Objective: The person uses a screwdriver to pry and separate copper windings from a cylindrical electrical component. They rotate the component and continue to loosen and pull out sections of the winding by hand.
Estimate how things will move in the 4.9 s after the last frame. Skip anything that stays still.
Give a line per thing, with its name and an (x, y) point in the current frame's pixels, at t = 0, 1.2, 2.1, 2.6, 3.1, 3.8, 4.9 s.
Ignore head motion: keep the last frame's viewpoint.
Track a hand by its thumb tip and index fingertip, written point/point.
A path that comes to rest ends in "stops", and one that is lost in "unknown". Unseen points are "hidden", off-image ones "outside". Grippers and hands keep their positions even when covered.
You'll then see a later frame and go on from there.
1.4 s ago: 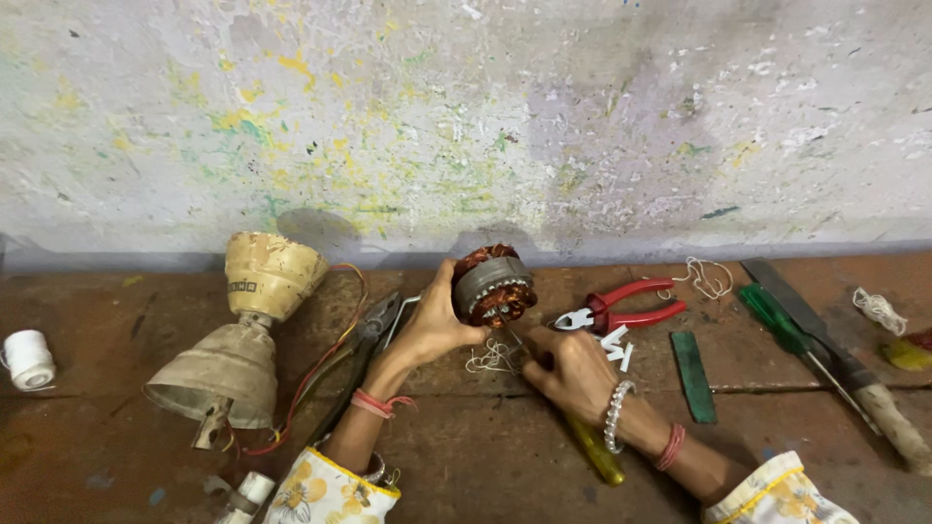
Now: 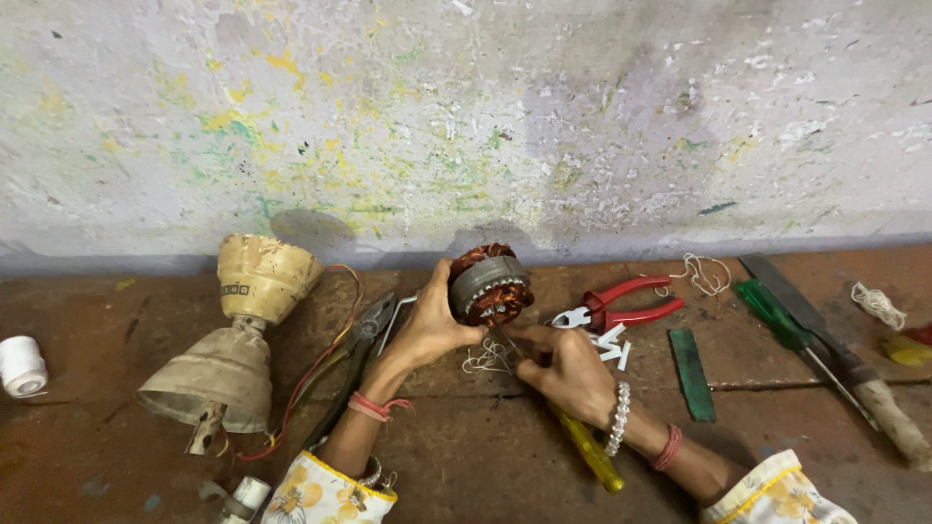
right hand: (527, 365)/(516, 329) (523, 364)/(514, 352) (518, 369)/(519, 362) (524, 363)/(519, 338) (520, 365)/(516, 333) (527, 360)/(525, 351) (531, 347)/(528, 332)

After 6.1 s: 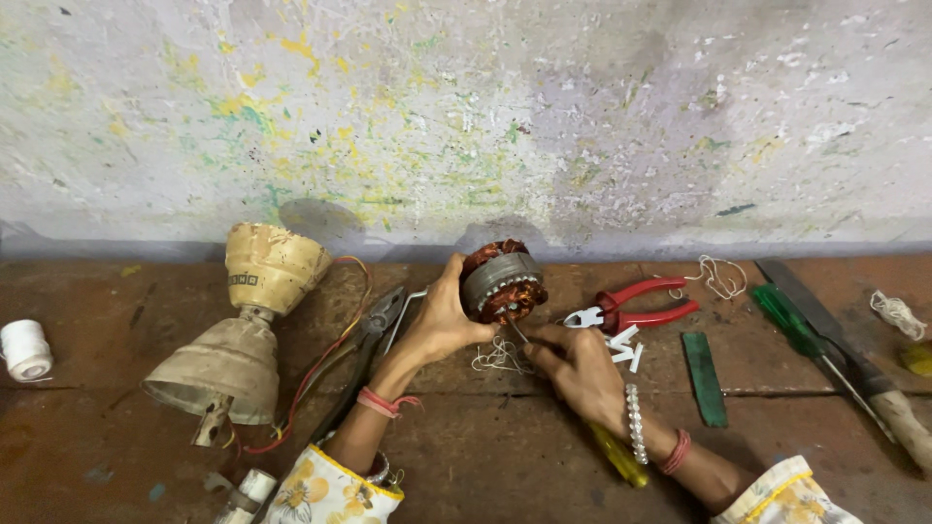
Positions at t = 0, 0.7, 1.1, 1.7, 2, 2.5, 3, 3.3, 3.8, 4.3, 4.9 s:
yellow-handled screwdriver: (585, 415) (586, 408) (582, 413) (583, 415) (583, 413) (582, 411) (582, 415) (570, 422) (560, 431) stops
right hand: (531, 347)/(526, 327) (536, 338)/(529, 321) (533, 352)/(528, 334) (536, 353)/(528, 334) (537, 352)/(527, 331) (535, 350)/(527, 330) (529, 361)/(527, 343) (523, 358)/(530, 354) (512, 315)/(521, 308) (512, 315)/(527, 322) (514, 325)/(523, 320)

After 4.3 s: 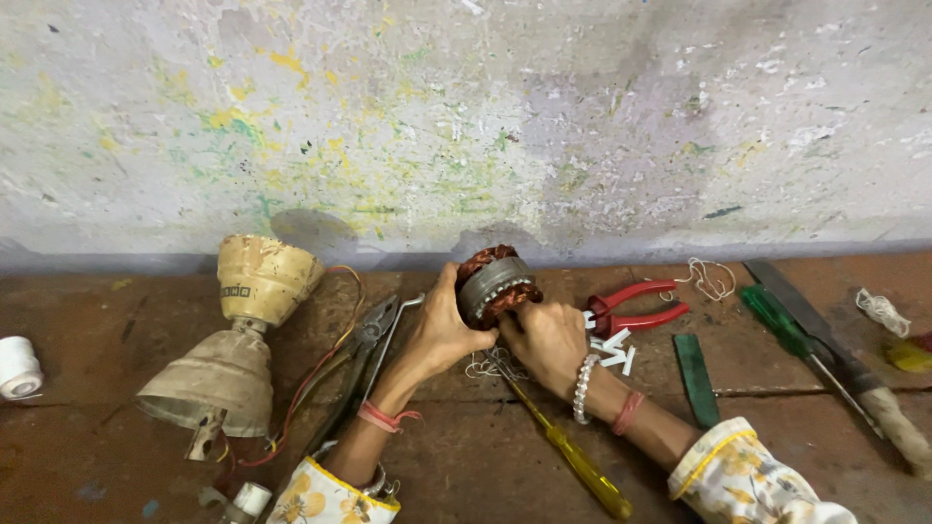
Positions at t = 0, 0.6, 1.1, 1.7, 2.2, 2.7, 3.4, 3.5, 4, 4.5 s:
yellow-handled screwdriver: (555, 435) (555, 435) (555, 435) (555, 435) (563, 432) (591, 426) (568, 428) stops
left hand: (493, 334)/(471, 277) (492, 333)/(472, 273) (507, 330)/(478, 255) (492, 340)/(470, 254) (485, 338)/(473, 267) stops
right hand: (506, 319)/(521, 325) (508, 329)/(517, 323) (630, 325)/(621, 312) (537, 392)/(548, 363) (529, 394)/(526, 376) (542, 383)/(538, 368) (517, 360)/(516, 329) (519, 351)/(516, 311) (530, 359)/(514, 303) (540, 345)/(527, 316)

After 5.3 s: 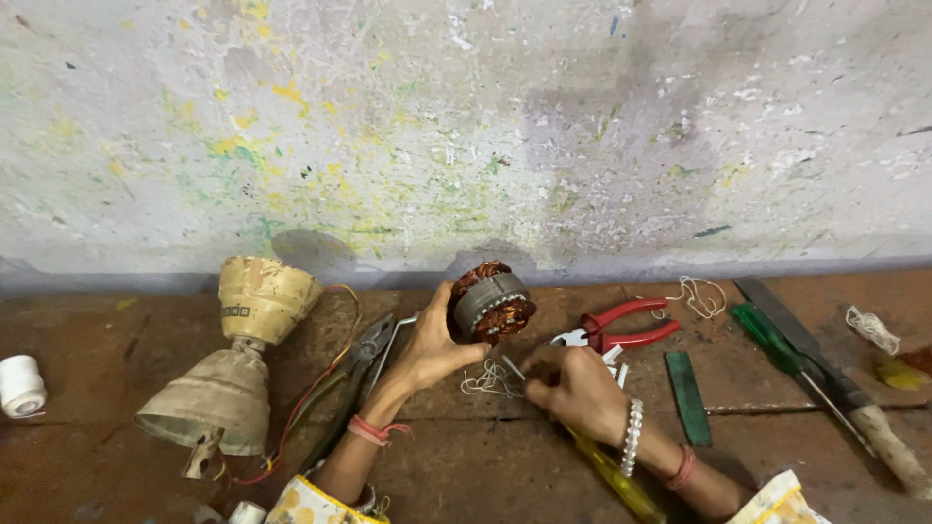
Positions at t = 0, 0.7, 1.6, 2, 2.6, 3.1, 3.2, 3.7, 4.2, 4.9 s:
yellow-handled screwdriver: (584, 442) (576, 427) (576, 426) (575, 427) (573, 426) (577, 425) (573, 425) (574, 425) (574, 428) (572, 433)
right hand: (530, 386)/(525, 370) (519, 360)/(518, 345) (523, 365)/(525, 350) (524, 365)/(525, 350) (523, 362)/(519, 348) (524, 361)/(519, 347) (523, 362)/(521, 349) (522, 360)/(519, 347) (520, 360)/(519, 349) (520, 367)/(519, 357)

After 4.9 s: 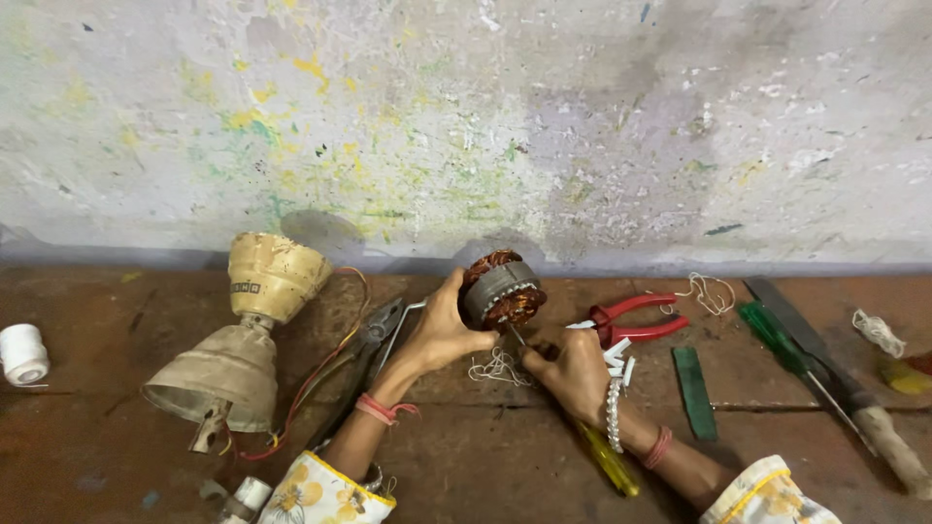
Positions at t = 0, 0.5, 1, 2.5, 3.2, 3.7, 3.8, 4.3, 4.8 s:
copper-wound motor stator: (501, 291) (503, 292) (502, 292) (504, 291) (507, 295) (510, 299) (510, 297) (514, 298) (491, 311)
small white insulation strip: hidden hidden hidden hidden hidden (526, 342) (554, 340) (599, 368) hidden
right hand: (528, 354)/(527, 343) (526, 350)/(525, 336) (528, 348)/(526, 339) (521, 352)/(524, 337) (514, 325)/(530, 332) (550, 355)/(547, 347) (584, 350)/(577, 341) (590, 355)/(586, 347) (557, 401)/(557, 387)

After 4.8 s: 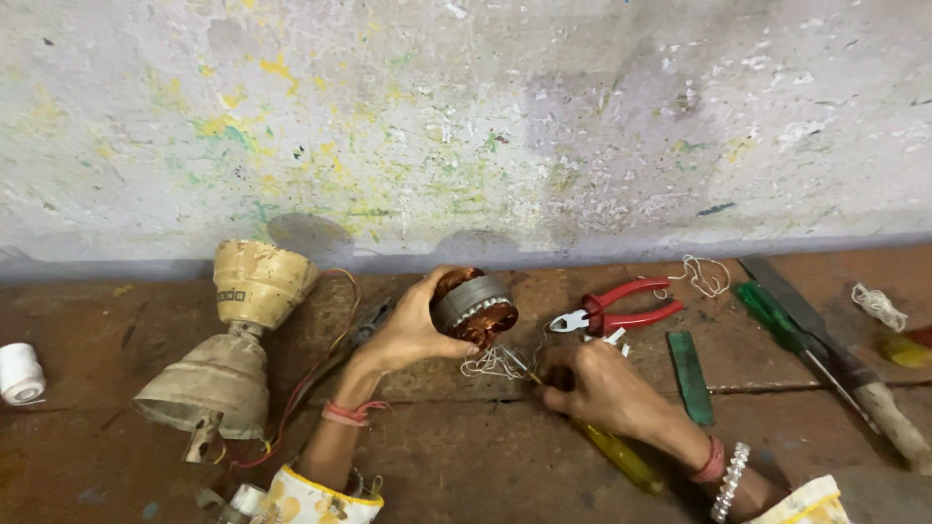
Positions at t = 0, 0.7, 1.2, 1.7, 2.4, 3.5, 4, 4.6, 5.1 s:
copper-wound motor stator: (473, 307) (487, 293) (478, 288) (479, 290) (477, 287) (483, 284) stops
left hand: (474, 350)/(473, 274) (489, 337)/(466, 257) (487, 317)/(453, 257) (480, 339)/(461, 258) (484, 332)/(464, 267) (487, 330)/(470, 271) (488, 329)/(467, 273) stops
right hand: (544, 393)/(544, 379) (545, 388)/(534, 362) (538, 381)/(531, 364) (502, 335)/(503, 322) (500, 335)/(502, 314) (508, 325)/(520, 322) (500, 330)/(508, 313) (498, 335)/(508, 314) (505, 315)/(513, 310)

